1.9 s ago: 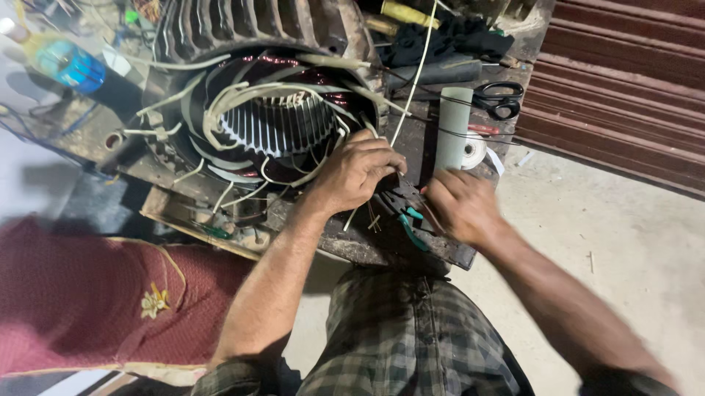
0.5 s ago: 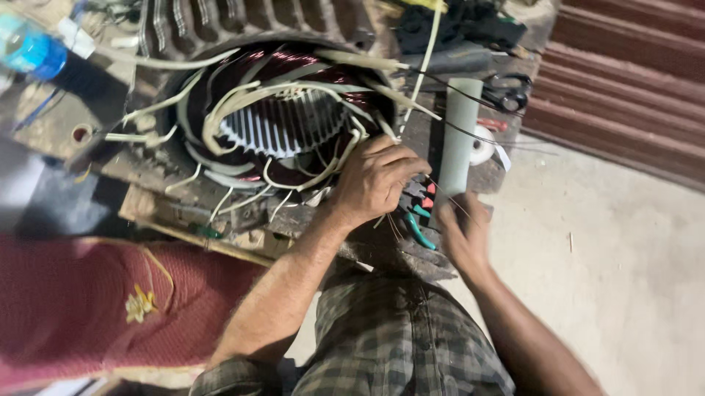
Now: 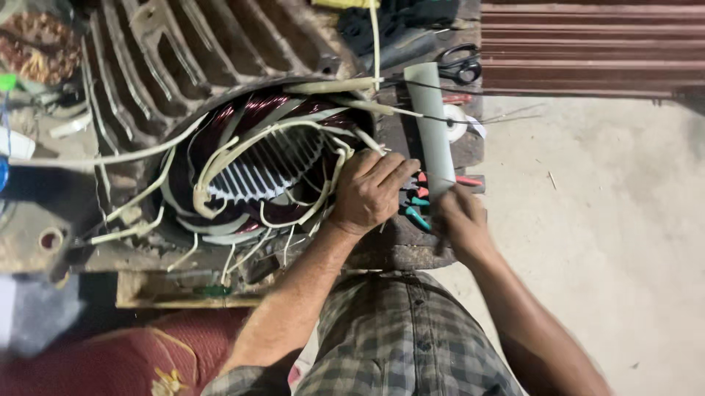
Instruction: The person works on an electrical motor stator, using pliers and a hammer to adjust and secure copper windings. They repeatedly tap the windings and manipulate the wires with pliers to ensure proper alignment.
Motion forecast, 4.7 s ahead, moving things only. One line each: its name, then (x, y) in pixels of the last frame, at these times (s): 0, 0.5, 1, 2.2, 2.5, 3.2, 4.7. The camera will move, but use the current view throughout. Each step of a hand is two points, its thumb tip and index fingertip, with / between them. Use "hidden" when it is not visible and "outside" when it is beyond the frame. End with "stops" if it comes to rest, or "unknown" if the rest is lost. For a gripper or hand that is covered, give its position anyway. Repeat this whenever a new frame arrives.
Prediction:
dark-handled scraping knife: (449, 220) (439, 236) (470, 227) (417, 166) (496, 173) (411, 170) (459, 223)
left hand: (397, 173)/(411, 160) (395, 177)/(406, 166) (397, 177)/(412, 169) (408, 177)/(407, 175) (400, 173)/(401, 171) (399, 180)/(406, 176) (396, 184)/(407, 178)
right hand: (446, 193)/(438, 205) (448, 200)/(443, 208) (474, 207)/(472, 209) (421, 172)/(423, 163) (478, 179)/(481, 142) (422, 179)/(423, 171) (438, 216)/(440, 188)

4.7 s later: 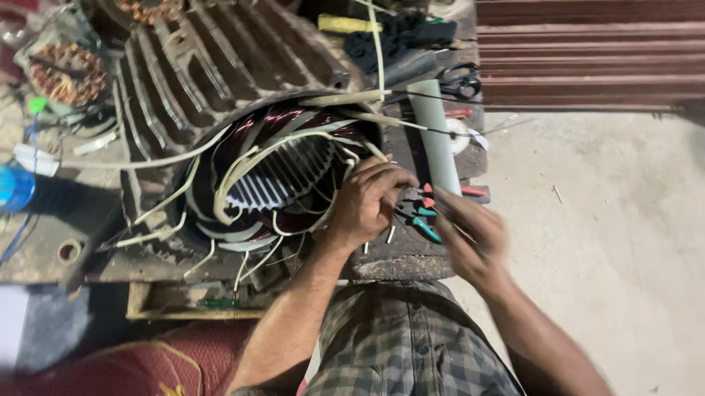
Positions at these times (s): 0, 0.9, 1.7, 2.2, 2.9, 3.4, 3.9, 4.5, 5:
dark-handled scraping knife: (460, 223) (430, 188) (513, 221) (497, 260) (431, 236) (459, 225) (509, 201) (459, 198) (453, 205)
left hand: (397, 188)/(408, 182) (400, 182)/(412, 178) (403, 181)/(415, 186) (397, 184)/(414, 182) (411, 188)/(415, 179) (411, 184)/(412, 174) (415, 178)/(413, 173) (417, 184)/(413, 182) (413, 184)/(412, 178)
right hand: (439, 218)/(440, 190) (430, 192)/(441, 181) (482, 221)/(513, 214) (510, 231)/(496, 242) (436, 192)/(434, 209) (468, 200)/(459, 213) (529, 176)/(505, 182) (451, 185)/(446, 183) (449, 182)/(445, 180)

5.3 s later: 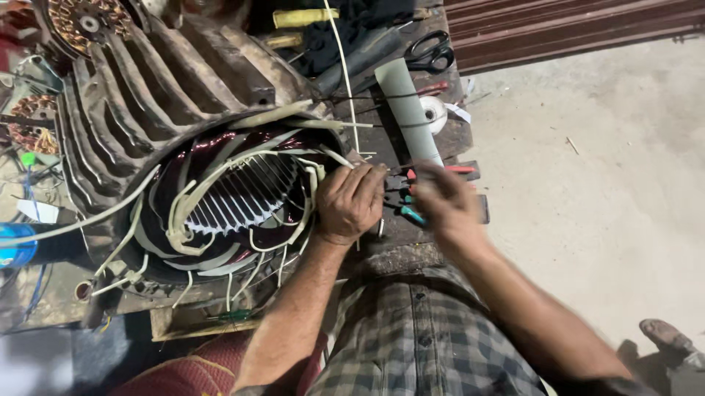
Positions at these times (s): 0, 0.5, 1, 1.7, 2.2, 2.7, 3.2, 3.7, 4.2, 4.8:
dark-handled scraping knife: (430, 196) (462, 203) (513, 150) (465, 150) (473, 135) (453, 134) (408, 124) (391, 138) stops
teal-handled pliers: (408, 208) (408, 208) (408, 208) (408, 208) (408, 208) (408, 208) (408, 208) (424, 190) (444, 167) (429, 184)
left hand: (379, 175)/(380, 166) (383, 172)/(380, 165) (386, 175)/(381, 155) (271, 213)/(278, 203) (313, 250)/(305, 242) (401, 148)/(379, 115) (398, 160)/(394, 145) (390, 201)/(378, 184) (392, 215)/(396, 208) (395, 219)/(398, 215)
right hand: (421, 186)/(419, 169) (453, 192)/(448, 171) (510, 133)/(503, 126) (466, 159)/(459, 159) (475, 149)/(468, 150) (461, 145)/(456, 151) (416, 147)/(407, 120) (413, 213)/(407, 194) (444, 185)/(427, 174) (442, 199)/(425, 194)

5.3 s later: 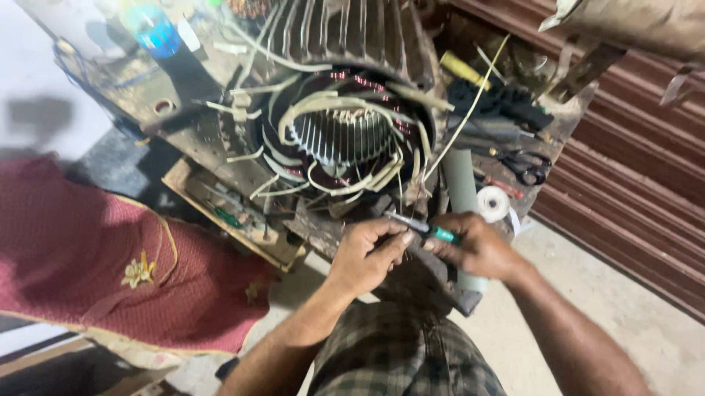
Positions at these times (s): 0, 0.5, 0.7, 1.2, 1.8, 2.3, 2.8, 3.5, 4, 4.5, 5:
dark-handled scraping knife: (443, 198) (443, 198) (443, 198) (443, 198) (443, 198) (443, 198) (443, 198) (443, 198) (442, 194) (478, 236) (502, 247)
teal-handled pliers: (432, 230) (491, 233) (511, 226) (511, 224) (335, 219) (333, 212) (342, 207) (420, 240) (411, 258) stops
left hand: (410, 238)/(414, 237) (385, 222)/(383, 212) (390, 223)/(396, 211) (444, 177)/(461, 194) (267, 187)/(281, 198) (244, 179)/(256, 188) (276, 182)/(275, 186) (384, 235)/(385, 226) (381, 210)/(378, 204) (414, 238)/(411, 235) (365, 170)/(378, 155)
right hand: (422, 246)/(430, 239) (480, 245)/(476, 242) (490, 239)/(488, 225) (498, 243)/(491, 238) (328, 241)/(328, 235) (318, 224)/(322, 217) (320, 213)/(333, 212) (426, 254)/(438, 244) (433, 210)/(439, 192) (483, 254)/(477, 216) (505, 240)/(494, 235)

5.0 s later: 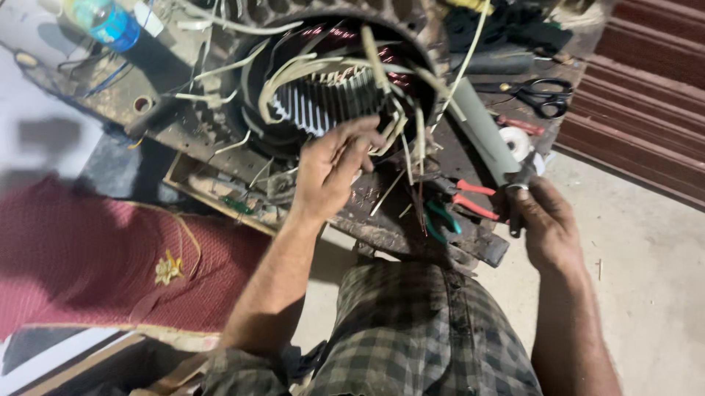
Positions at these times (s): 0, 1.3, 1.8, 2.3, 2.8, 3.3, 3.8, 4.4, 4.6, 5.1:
dark-handled scraping knife: (518, 198) (480, 132) (463, 125) (456, 159) (504, 109) (459, 140) (459, 177) (442, 155) (555, 212) (568, 176)
left hand: (362, 145)/(373, 126) (428, 114)/(434, 103) (417, 116)/(441, 100) (422, 125)/(436, 114) (423, 124)/(442, 106) (427, 117)/(440, 106) (428, 117)/(444, 106) (418, 116)/(439, 104) (439, 107)/(444, 97) (446, 100)/(448, 94)
right hand: (521, 192)/(509, 188) (463, 131)/(461, 130) (430, 126)/(458, 129) (450, 157)/(473, 149) (443, 133)/(472, 117) (448, 127)/(447, 132) (472, 137)/(452, 165) (459, 138)/(439, 148) (607, 160)/(561, 181) (523, 144)/(520, 143)

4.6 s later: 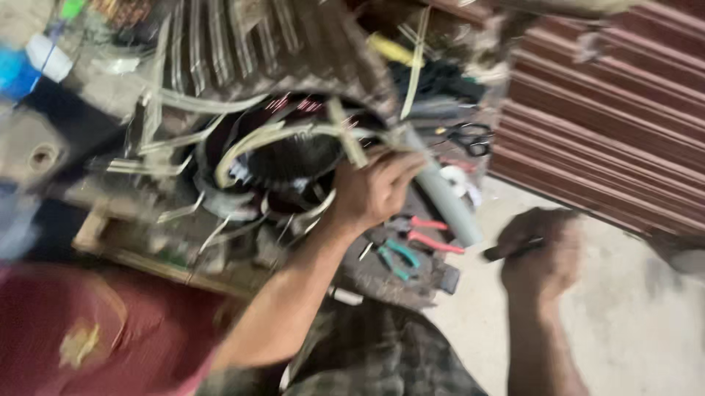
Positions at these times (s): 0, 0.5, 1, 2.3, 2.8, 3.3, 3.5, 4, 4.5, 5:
dark-handled scraping knife: (520, 246) (527, 215) (535, 194) (540, 179) (433, 220) (432, 214) (492, 248) (495, 242) (536, 211) (456, 204)
left hand: (419, 162)/(423, 152) (424, 154)/(423, 147) (419, 157)/(419, 145) (394, 173)/(397, 168) (401, 173)/(405, 161) (400, 174)/(413, 165) (408, 175)/(418, 167) (425, 173)/(428, 162) (428, 166)/(431, 150) (420, 162)/(420, 146)
right hand: (569, 210)/(532, 227) (491, 190)/(485, 186) (558, 162)/(539, 177) (481, 215)/(520, 185) (451, 176)/(437, 204) (450, 173)/(441, 207) (531, 189)/(503, 220) (525, 196)/(501, 213) (558, 164)/(527, 190) (461, 203)/(443, 190)

